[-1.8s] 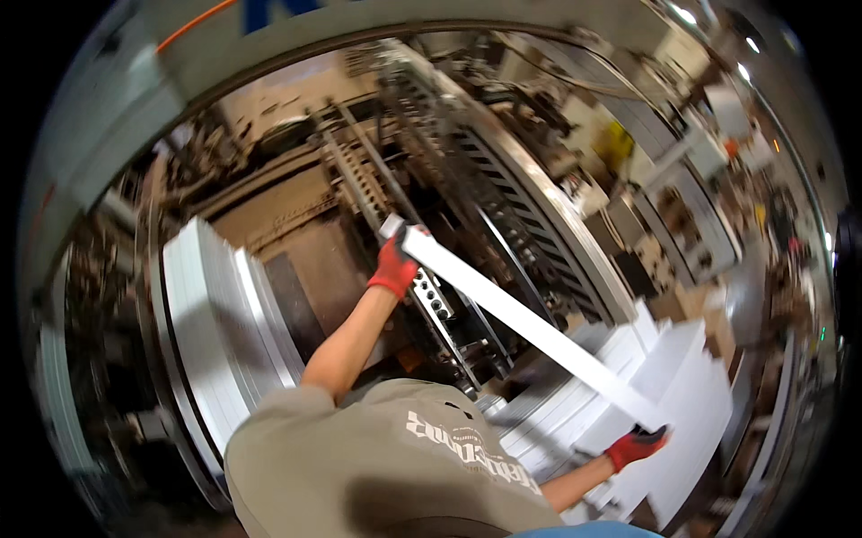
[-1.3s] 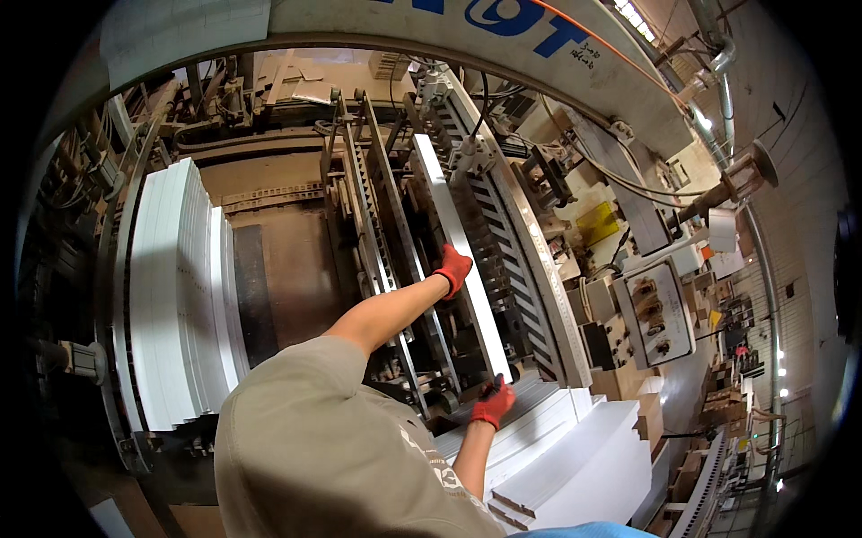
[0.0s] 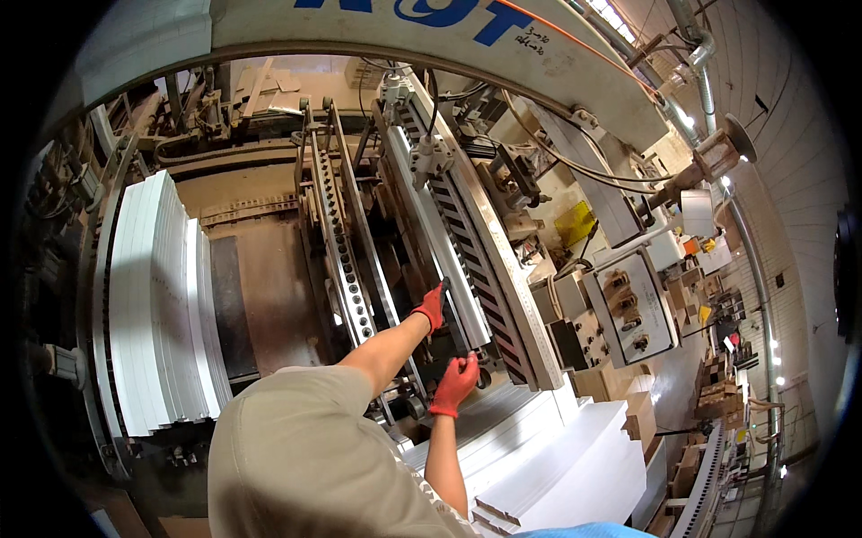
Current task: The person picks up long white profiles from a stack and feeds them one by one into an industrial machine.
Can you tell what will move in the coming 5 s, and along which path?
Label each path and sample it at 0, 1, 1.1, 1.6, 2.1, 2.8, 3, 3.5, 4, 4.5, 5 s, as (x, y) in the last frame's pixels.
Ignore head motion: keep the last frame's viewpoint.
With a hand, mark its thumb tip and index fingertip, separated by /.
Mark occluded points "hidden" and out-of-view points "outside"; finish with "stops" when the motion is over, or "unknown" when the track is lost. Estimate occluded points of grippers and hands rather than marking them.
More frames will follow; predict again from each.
long white profile: (435, 231) (433, 268) (432, 270) (434, 267) (433, 259) (433, 256) (433, 253) (434, 240) (375, 238) (225, 247) (188, 302)
left hand: (447, 281)/(447, 290) (439, 271)/(437, 278) (437, 271)/(438, 278) (442, 278)/(445, 291) (444, 282)/(449, 293) (444, 282)/(448, 291) (443, 281)/(446, 294) (454, 294)/(456, 308) (383, 312)/(372, 301) (242, 363)/(217, 344) (218, 387)/(202, 380)
right hand: (455, 359)/(465, 353) (401, 385)/(417, 367) (401, 385)/(417, 367) (405, 387)/(421, 371) (406, 387)/(422, 373) (419, 378)/(429, 372) (448, 367)/(449, 362) (460, 348)/(452, 345) (414, 371)/(428, 362) (404, 364)/(414, 351) (409, 361)/(418, 354)

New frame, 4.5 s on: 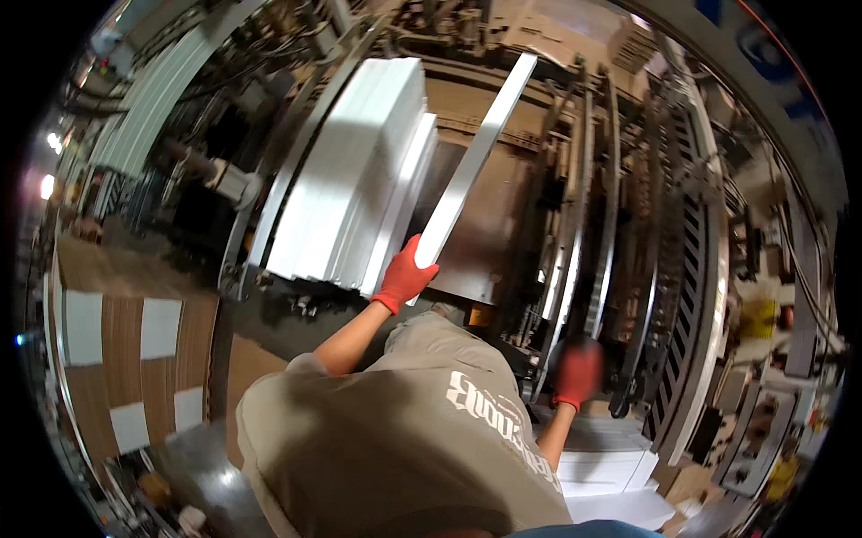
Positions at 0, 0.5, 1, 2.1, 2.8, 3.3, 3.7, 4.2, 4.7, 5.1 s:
long white profile: (474, 156) (404, 185) (392, 252) (404, 193) (401, 182) (399, 181) (404, 186) hidden hidden hidden
long white profile: hidden hidden hidden hidden hidden hidden hidden hidden (543, 475) (558, 486)
left hand: (436, 267)/(419, 237) (390, 272)/(377, 258) (371, 324)/(359, 306) (386, 275)/(372, 253) (382, 263)/(369, 244) (378, 262)/(364, 252) (426, 252)/(413, 235) (571, 295)/(575, 256) (560, 295)/(579, 262) (565, 310)/(582, 271)
right hand: (573, 353)/(587, 347) (580, 353)/(590, 352) (578, 351)/(589, 350) (576, 356)/(583, 354) (577, 353)/(588, 351) (577, 352)/(586, 352) (576, 353)/(584, 355) (577, 406)/(580, 411) (460, 450)/(457, 463) (489, 461)/(490, 466)

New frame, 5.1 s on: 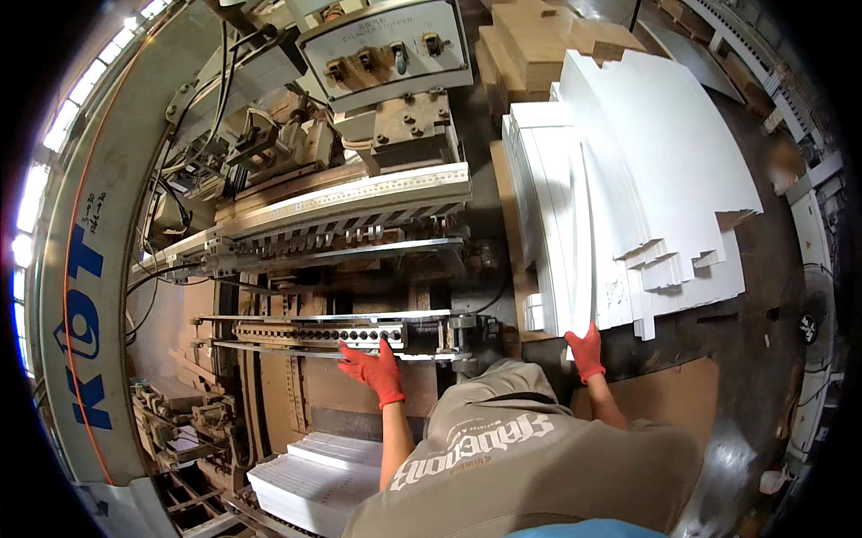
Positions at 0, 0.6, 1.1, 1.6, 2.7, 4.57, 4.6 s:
long white profile: (580, 235) (600, 183) (415, 305) (324, 254) (315, 227) (330, 247) (328, 242)
left hand: (382, 341)/(340, 342) (438, 337)/(435, 316) (309, 339)/(301, 332) (355, 265)/(348, 263) (322, 231)/(310, 242) (336, 236)/(365, 229) (335, 237)/(364, 229)
right hand: (570, 333)/(578, 325) (502, 279)/(530, 233) (679, 195)/(677, 179) (452, 244)/(465, 239) (415, 246)/(422, 245) (435, 322)/(426, 306) (436, 323)/(427, 307)

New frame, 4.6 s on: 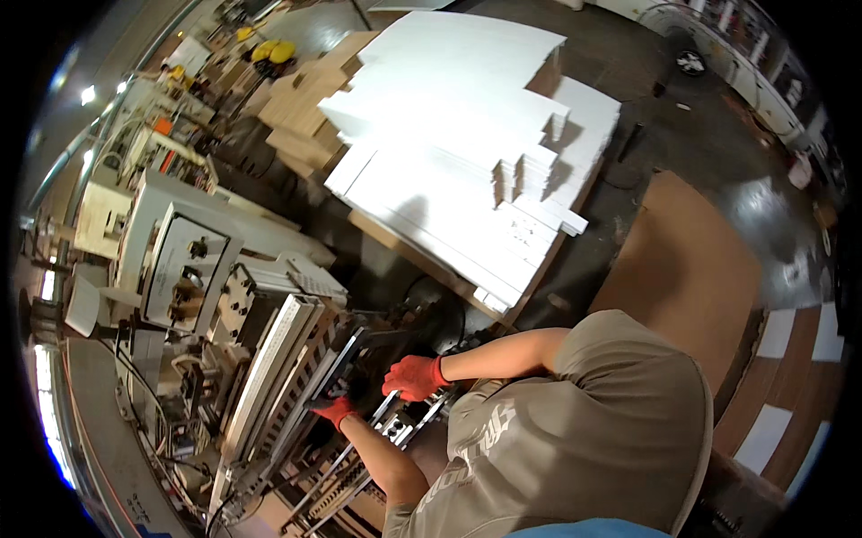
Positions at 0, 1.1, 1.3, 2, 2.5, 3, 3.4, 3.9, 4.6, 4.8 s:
long white profile: (304, 403) hidden hidden (295, 429) (331, 485) (406, 537) outside (481, 533) hidden hidden
left hand: (299, 399)/(312, 376) (320, 398)/(324, 382) (327, 413)/(327, 392) (320, 393)/(327, 384) (392, 470)/(386, 478) (485, 498)/(484, 518) (515, 494)/(520, 508) (532, 483)/(538, 493) (486, 425)/(486, 412) (486, 425)/(487, 411)
right hand: (405, 395)/(388, 391) (404, 399)/(397, 390) (395, 395)/(381, 381) (373, 386)/(364, 381) (400, 395)/(381, 386) (393, 381)/(386, 375) (389, 363)/(384, 361) (391, 343)/(384, 341) (392, 363)/(385, 367) (390, 368)/(382, 365)

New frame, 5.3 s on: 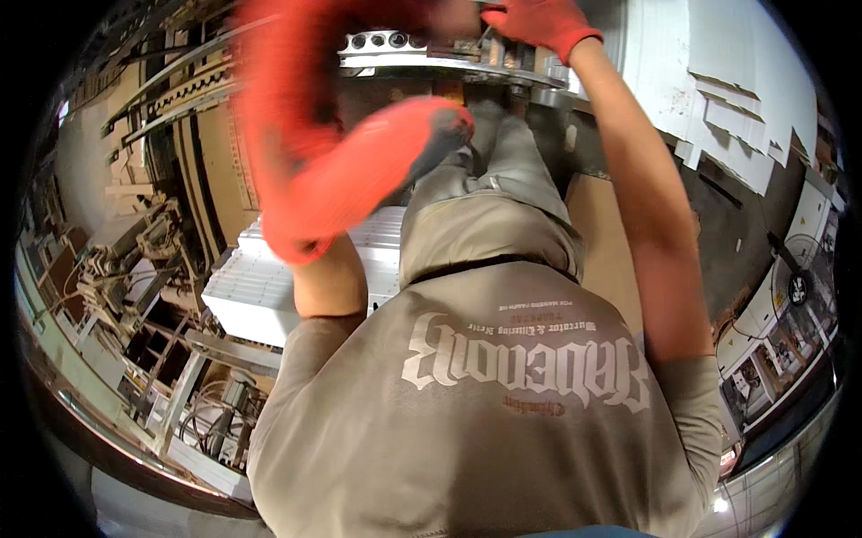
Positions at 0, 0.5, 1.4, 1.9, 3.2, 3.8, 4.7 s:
left hand: (413, 102)/(418, 24) (169, 125)/(111, 64) unknown
right hand: (497, 12)/(510, 9) (492, 12)/(498, 5) (496, 8)/(503, 5) (476, 39)/(482, 33) (462, 19)/(480, 13) (721, 71)/(739, 76) (729, 70)/(736, 69)

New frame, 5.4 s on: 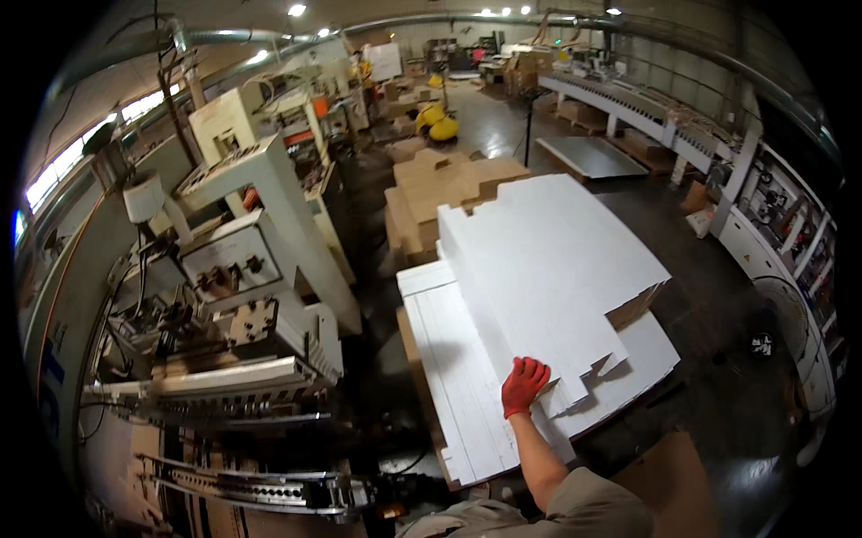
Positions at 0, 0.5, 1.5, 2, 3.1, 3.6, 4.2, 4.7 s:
long white profile: hidden hidden (487, 346) (466, 389) (221, 444) (213, 431) (224, 417) (233, 418)
left hand: outside/(393, 533) outside (482, 501)/(469, 471) outside/(409, 519) (223, 438)/(216, 443) (223, 428)/(211, 432) (229, 425)/(226, 425) (228, 425)/(240, 427)
right hand: (519, 368)/(519, 365) (536, 405)/(536, 394) (496, 457)/(494, 441) (417, 527)/(434, 495) (316, 449)/(324, 449) (308, 438)/(315, 430) (306, 441)/(306, 421) (294, 478)/(290, 468)

